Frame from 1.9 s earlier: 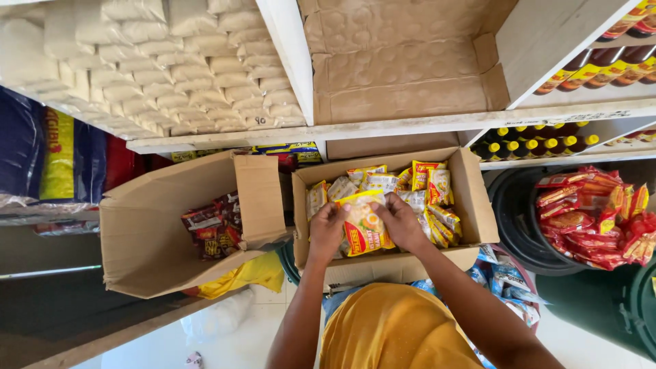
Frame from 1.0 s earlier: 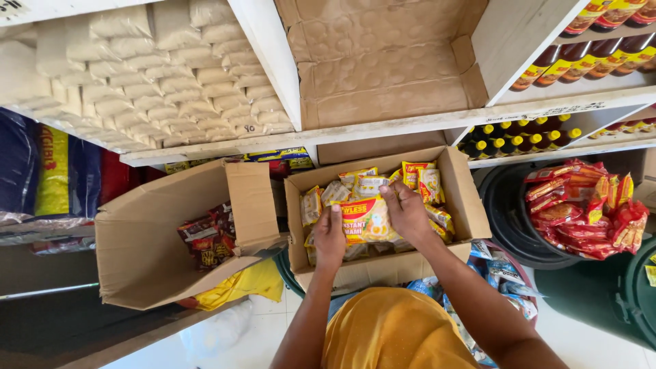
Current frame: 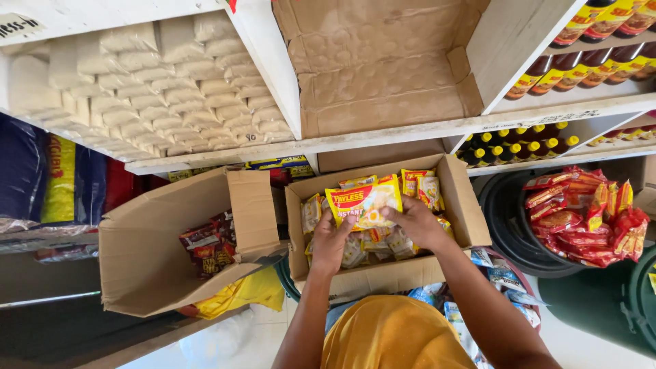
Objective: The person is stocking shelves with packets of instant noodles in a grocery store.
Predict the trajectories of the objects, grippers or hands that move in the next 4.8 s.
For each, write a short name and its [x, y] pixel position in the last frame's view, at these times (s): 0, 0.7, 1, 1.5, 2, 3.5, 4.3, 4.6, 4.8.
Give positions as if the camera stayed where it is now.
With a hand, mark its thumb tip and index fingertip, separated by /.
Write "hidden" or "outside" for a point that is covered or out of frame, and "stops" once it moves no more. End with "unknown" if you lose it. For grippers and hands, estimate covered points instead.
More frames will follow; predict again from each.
yellow Payless instant noodle packet: [364, 204] [388, 160] [429, 113] [546, 14] outside outside outside outside outside
left hand: [351, 216]/[351, 204] [369, 178]/[369, 166] [407, 142]/[405, 122] [508, 61]/[507, 29] outside outside outside outside outside
right hand: [384, 207]/[379, 203] [399, 200]/[401, 179] [436, 159]/[437, 141] [531, 83]/[548, 58] outside outside outside outside outside

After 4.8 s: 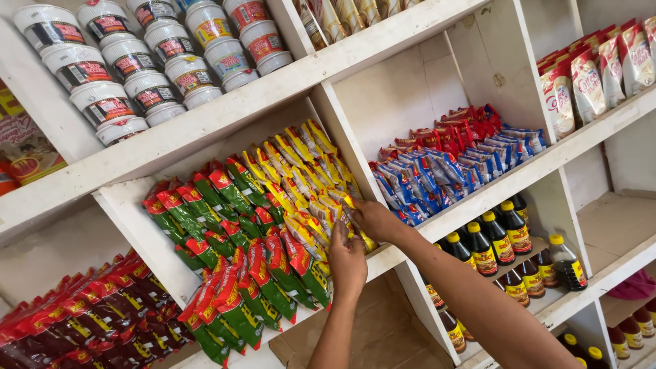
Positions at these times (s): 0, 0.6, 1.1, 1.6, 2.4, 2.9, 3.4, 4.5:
yellow Payless instant noodle packet: [347, 209] [345, 211] [343, 204] [349, 209] [336, 210] stops
left hand: [355, 237]/[340, 218] [354, 237]/[338, 219] [357, 223]/[350, 203] [341, 211]/[339, 193] [314, 225]/[312, 210] [317, 227]/[315, 211] [320, 232]/[319, 200] [324, 232]/[321, 199]
right hand: [351, 212]/[354, 210] [349, 223]/[350, 206] [353, 230]/[351, 219] [346, 228]/[348, 207] [340, 227]/[346, 186] [336, 226]/[339, 196] [335, 225]/[337, 191] [342, 220]/[341, 202]

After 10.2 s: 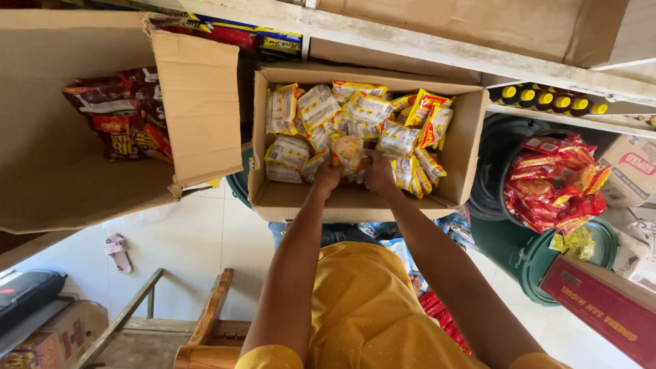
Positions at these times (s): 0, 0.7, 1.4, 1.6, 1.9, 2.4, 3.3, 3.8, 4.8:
yellow Payless instant noodle packet: [348, 153] [331, 167] [335, 175] [331, 177] [333, 181] [336, 185] [376, 171] [448, 163] outside
left hand: [344, 165]/[341, 161] [319, 160]/[316, 166] [302, 157]/[312, 161] [296, 160]/[307, 166] [298, 160]/[307, 172] [303, 161]/[319, 170] [348, 168]/[349, 154] [398, 149]/[400, 125] outside
right hand: [366, 158]/[366, 151] [348, 165]/[349, 169] [360, 151]/[358, 157] [363, 151]/[361, 156] [366, 151]/[364, 159] [373, 147]/[366, 155] [385, 165]/[389, 136] [457, 167]/[497, 114] outside

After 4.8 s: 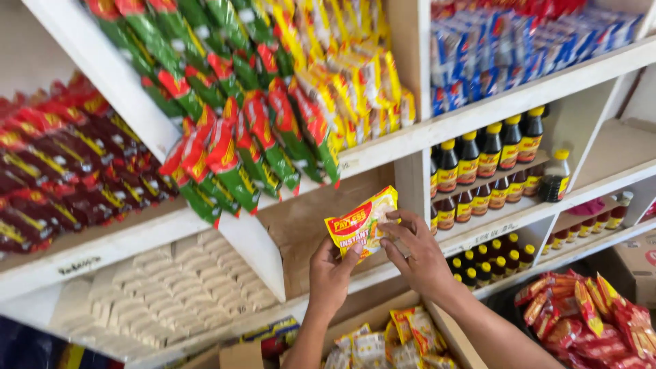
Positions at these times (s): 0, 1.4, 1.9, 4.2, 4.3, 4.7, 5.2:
yellow Payless instant noodle packet: [363, 225] [405, 57] [403, 53] hidden hidden hidden hidden
left hand: [359, 246]/[356, 234] [422, 80]/[404, 70] [412, 83]/[404, 68] unknown
right hand: [384, 244]/[382, 226] [422, 67]/[416, 52] [409, 67]/[408, 48] unknown

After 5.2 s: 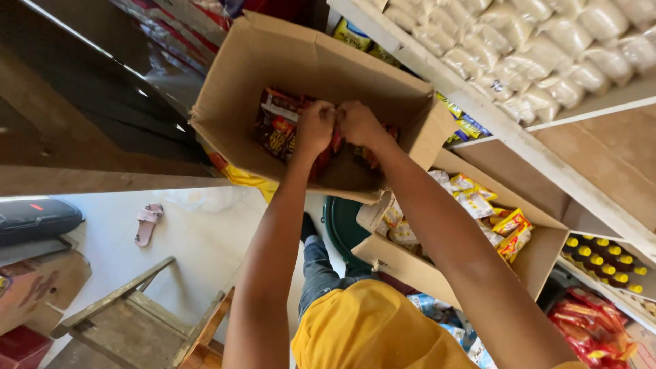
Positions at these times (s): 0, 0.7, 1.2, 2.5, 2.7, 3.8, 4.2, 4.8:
green Xtra Big noodle packet: hidden [345, 131] [341, 135] [334, 110] [356, 136] [549, 253] [569, 268] [545, 266]
left hand: [333, 110]/[333, 109] [338, 148]/[340, 147] [333, 154]/[335, 150] [312, 88]/[311, 92] [319, 111]/[324, 111] [508, 213]/[505, 217] [517, 219]/[506, 221] [510, 210]/[505, 218]
right hand: [339, 118]/[341, 123] [344, 164]/[348, 155] [349, 161]/[353, 160] [348, 137]/[355, 124] [374, 161]/[376, 146] [582, 248]/[565, 246] [611, 266]/[590, 266] [576, 265]/[561, 260]

